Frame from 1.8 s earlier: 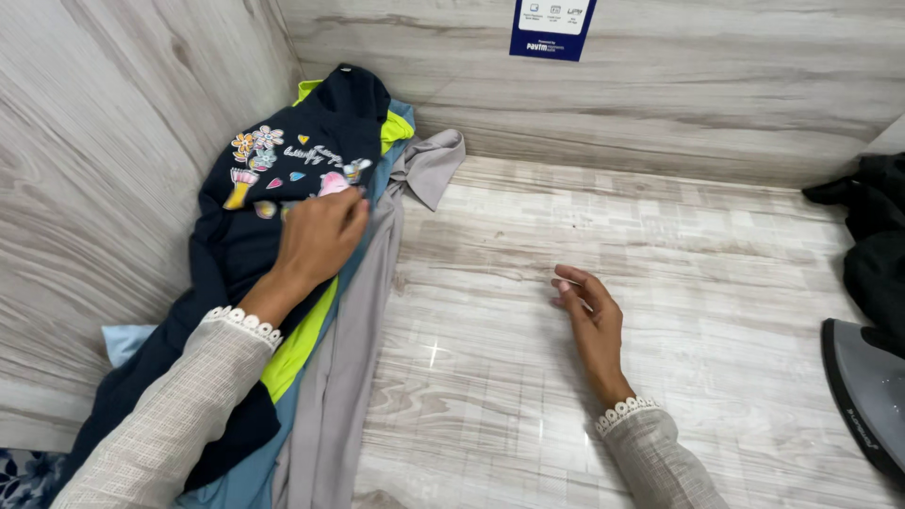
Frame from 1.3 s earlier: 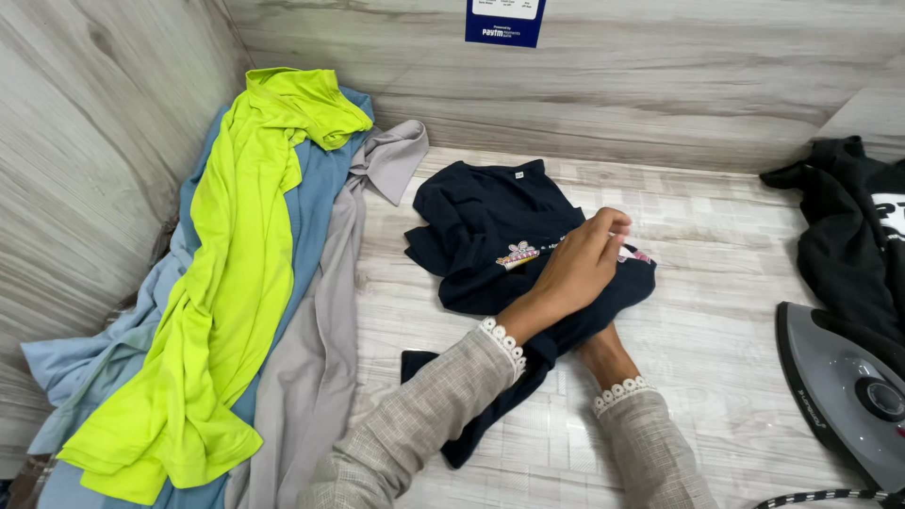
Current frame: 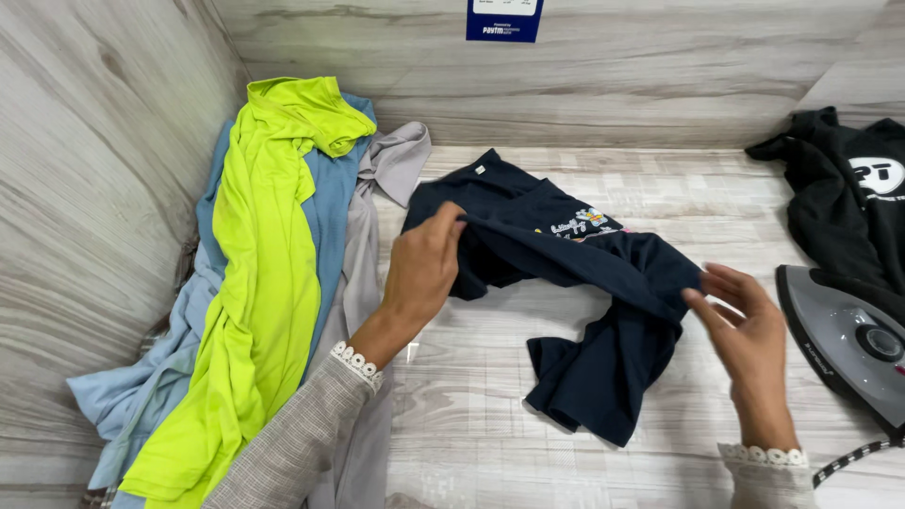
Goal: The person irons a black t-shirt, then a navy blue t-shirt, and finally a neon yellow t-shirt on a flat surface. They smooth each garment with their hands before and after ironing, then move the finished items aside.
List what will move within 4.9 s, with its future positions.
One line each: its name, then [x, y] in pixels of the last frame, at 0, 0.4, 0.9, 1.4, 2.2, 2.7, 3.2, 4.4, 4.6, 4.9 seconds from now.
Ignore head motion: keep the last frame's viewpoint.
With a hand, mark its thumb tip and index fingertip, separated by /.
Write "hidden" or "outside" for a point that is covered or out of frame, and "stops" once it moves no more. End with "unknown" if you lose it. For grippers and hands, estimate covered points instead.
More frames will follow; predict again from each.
navy t-shirt with cartoon print: [580, 276] [488, 288] [745, 206] [782, 196] [557, 303] [526, 280] [529, 317] [544, 219] [548, 218] [551, 213]
left hand: [464, 224]/[462, 220] [361, 269]/[360, 226] [638, 40]/[634, 52] [512, 4]/outside [527, 257]/[523, 224] [465, 223]/[456, 197] [497, 265]/[478, 223] [494, 162]/[481, 144] [491, 155]/[479, 143] [489, 167]/[486, 144]
right hand: [680, 302]/[702, 272] [578, 320]/[569, 283] outside [658, 350]/[674, 304] [790, 352]/[774, 296] [699, 281]/[693, 266] [820, 399]/[823, 394] [622, 159]/[636, 142] [627, 155]/[640, 139] [636, 177]/[644, 157]

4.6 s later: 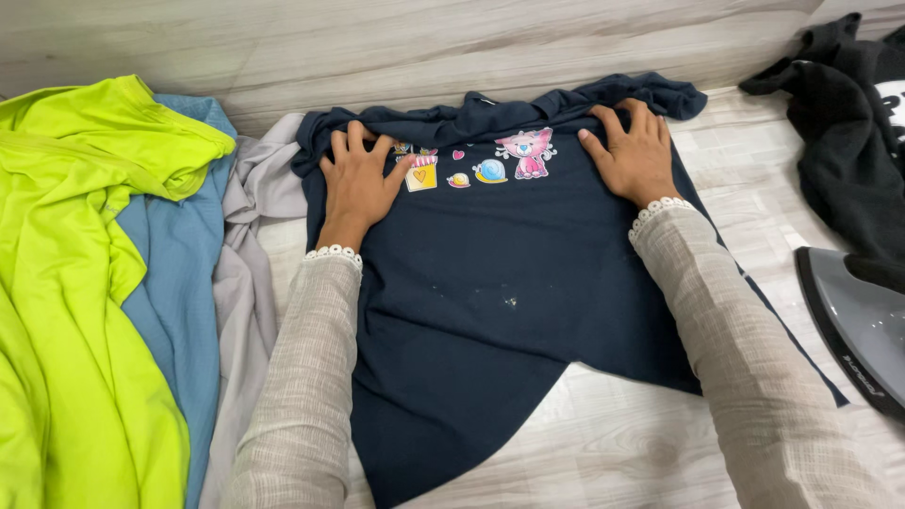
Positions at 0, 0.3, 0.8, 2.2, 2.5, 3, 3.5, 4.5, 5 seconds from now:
navy t-shirt with cartoon print: [502, 262] [503, 253] [516, 271] [568, 318] stops
grey and black corded iron: [863, 325] [863, 325] [863, 325] [863, 325] [863, 325] [863, 325] [863, 325] [890, 326] [807, 287]
left hand: [412, 161]/[393, 144] [411, 182]/[401, 149] [468, 484]/[471, 434] [479, 311]/[466, 257] [500, 315]/[480, 260] [530, 350]/[510, 288] [436, 198]/[414, 163] [637, 431]/[649, 358] [568, 382]/[564, 324]
right hand: [583, 136]/[595, 110] [601, 167]/[605, 137] [777, 365]/[802, 335] [658, 278]/[667, 239] [619, 216]/[631, 176] [673, 255]/[684, 210] [644, 186]/[656, 147] outside [846, 325]/[851, 285]

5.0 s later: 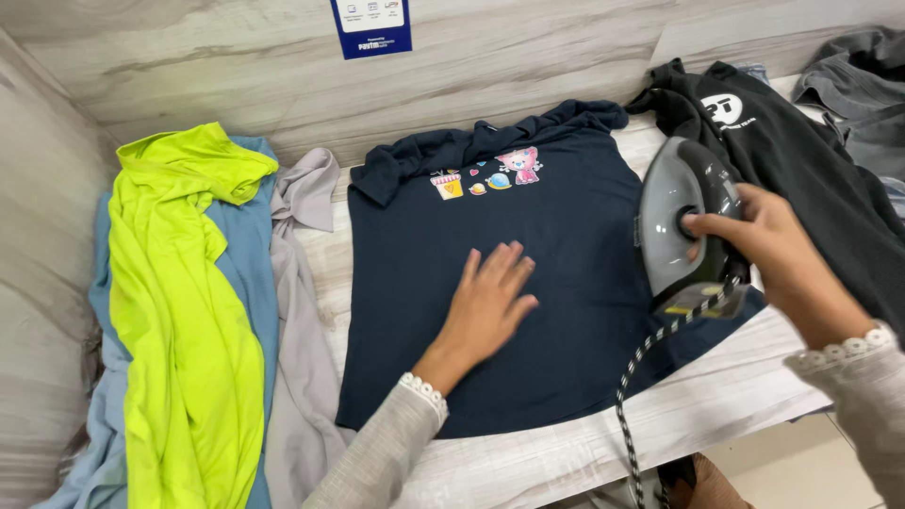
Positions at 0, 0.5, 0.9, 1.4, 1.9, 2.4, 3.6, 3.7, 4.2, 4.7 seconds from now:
grey and black corded iron: [689, 226] [429, 346] [596, 315] [479, 345] [398, 405] [463, 429] [435, 310] [414, 307] [441, 227] [536, 217]
left hand: [526, 302]/[520, 263] [374, 287]/[358, 255] [407, 304]/[396, 274] [336, 254]/[352, 241] [357, 276]/[374, 281] [341, 276]/[360, 265] [354, 277]/[326, 253] [358, 277]/[326, 254] [397, 289]/[364, 262] [398, 290]/[366, 263]
right hand: [690, 226]/[698, 208] [409, 333]/[409, 279] [591, 308]/[601, 265] [471, 334]/[477, 283] [379, 406]/[358, 344] [444, 421]/[426, 359] [423, 296]/[402, 257] [397, 293]/[374, 255] [432, 209]/[415, 182] [529, 198]/[528, 170]

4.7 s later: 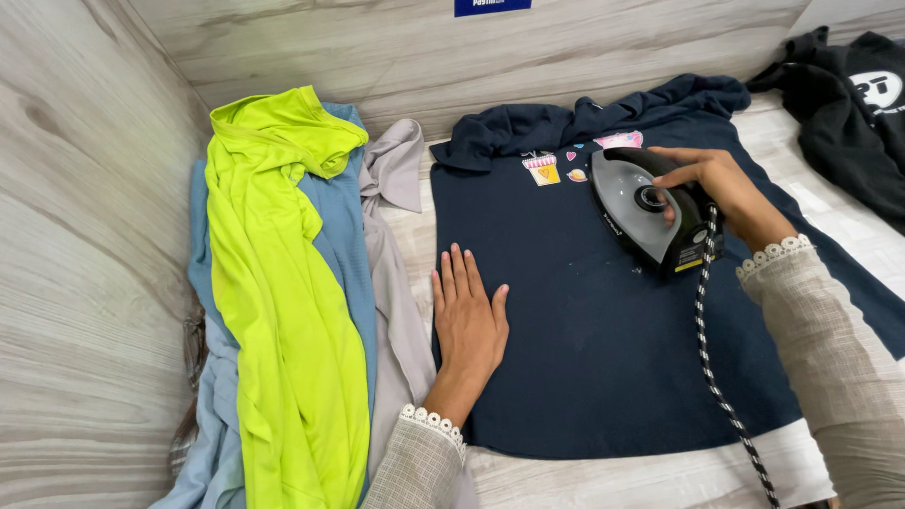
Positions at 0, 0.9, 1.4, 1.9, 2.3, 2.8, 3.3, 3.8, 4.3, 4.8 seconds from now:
grey and black corded iron: [651, 206] [584, 260] [745, 269] [742, 271] [627, 330] [714, 306] [720, 373] [804, 379] [788, 378] [861, 290]
left hand: [502, 284]/[464, 253] [506, 284]/[467, 247] [505, 287]/[471, 252] [503, 288]/[470, 253] [491, 282]/[466, 252] [493, 282]/[468, 251] [549, 272]/[515, 253] [596, 302]/[550, 270] [630, 275]/[593, 245] [642, 281]/[607, 244]
right hand: [658, 186]/[650, 153] [589, 246]/[570, 202] [761, 253]/[748, 211] [758, 254]/[745, 212] [640, 328]/[610, 267] [733, 301]/[715, 248] [724, 380]/[707, 302] [824, 377]/[810, 309] [804, 384]/[785, 308] [880, 278]/[872, 228]

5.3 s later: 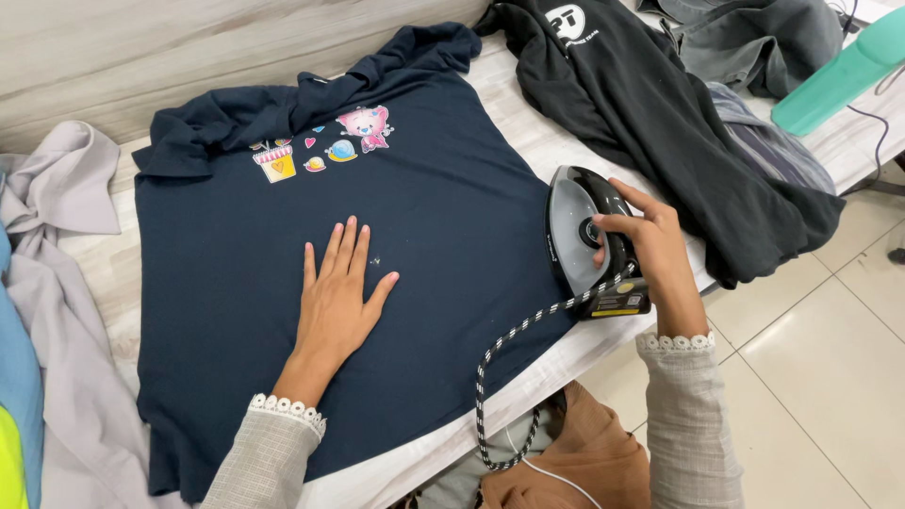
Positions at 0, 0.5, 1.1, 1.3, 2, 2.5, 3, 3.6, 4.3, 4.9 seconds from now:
navy t-shirt with cartoon print: [389, 247] [388, 287] [375, 286] [375, 286] [375, 286] [375, 286] [375, 286] [375, 286] [386, 347] [405, 364]
grey and black corded iron: [591, 240] [594, 292] [377, 212] [448, 172] [363, 257] [475, 163] [450, 229] [454, 165] [522, 241] [546, 271]
left hand: [395, 276]/[361, 229] [385, 306]/[349, 259] [296, 211]/[276, 182] [307, 210]/[283, 185] [297, 208]/[283, 186] [318, 211]/[298, 192] [312, 211]/[293, 193] [308, 229]/[288, 199] [306, 346]/[266, 312] [217, 249]/[189, 246]
right hand: [601, 225]/[607, 182] [592, 279]/[604, 223] [365, 198]/[356, 152] [445, 153]/[439, 113] [364, 239]/[340, 190] [479, 143]/[474, 106] [455, 220]/[445, 167] [450, 142]/[451, 104] [529, 231]/[515, 186] [552, 267]/[540, 215]

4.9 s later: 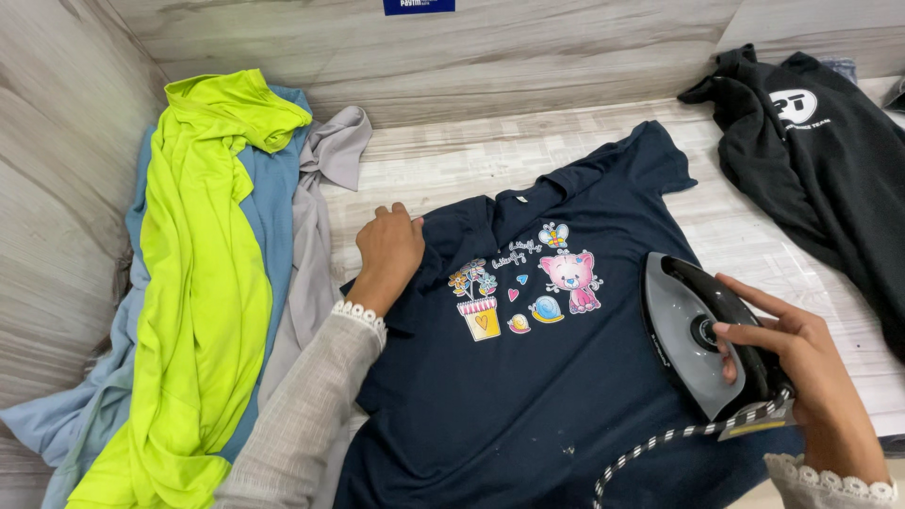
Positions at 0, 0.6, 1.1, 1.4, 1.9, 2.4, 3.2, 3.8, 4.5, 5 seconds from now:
navy t-shirt with cartoon print: [544, 368] [484, 345] [484, 345] [484, 345] [484, 345] [534, 354] [505, 322] stops
grey and black corded iron: [707, 339] [564, 295] [545, 288] [426, 312] [424, 229] [576, 248] [547, 244] [427, 235] [407, 184] [457, 235]
left hand: [424, 227]/[406, 218] [380, 171]/[366, 149] [340, 223]/[322, 189] [352, 234]/[340, 212] [386, 248]/[359, 219] [497, 281]/[491, 255] [368, 224]/[366, 204] [361, 215]/[351, 190] [392, 241]/[351, 196] [382, 242]/[357, 192]
right hand: [717, 336]/[715, 284] [564, 288]/[561, 241] [538, 282]/[545, 233] [424, 302]/[418, 250] [420, 210]/[421, 173] [582, 232]/[586, 195] [539, 240]/[553, 192] [427, 220]/[412, 190] [404, 161]/[402, 134] [456, 215]/[444, 180]

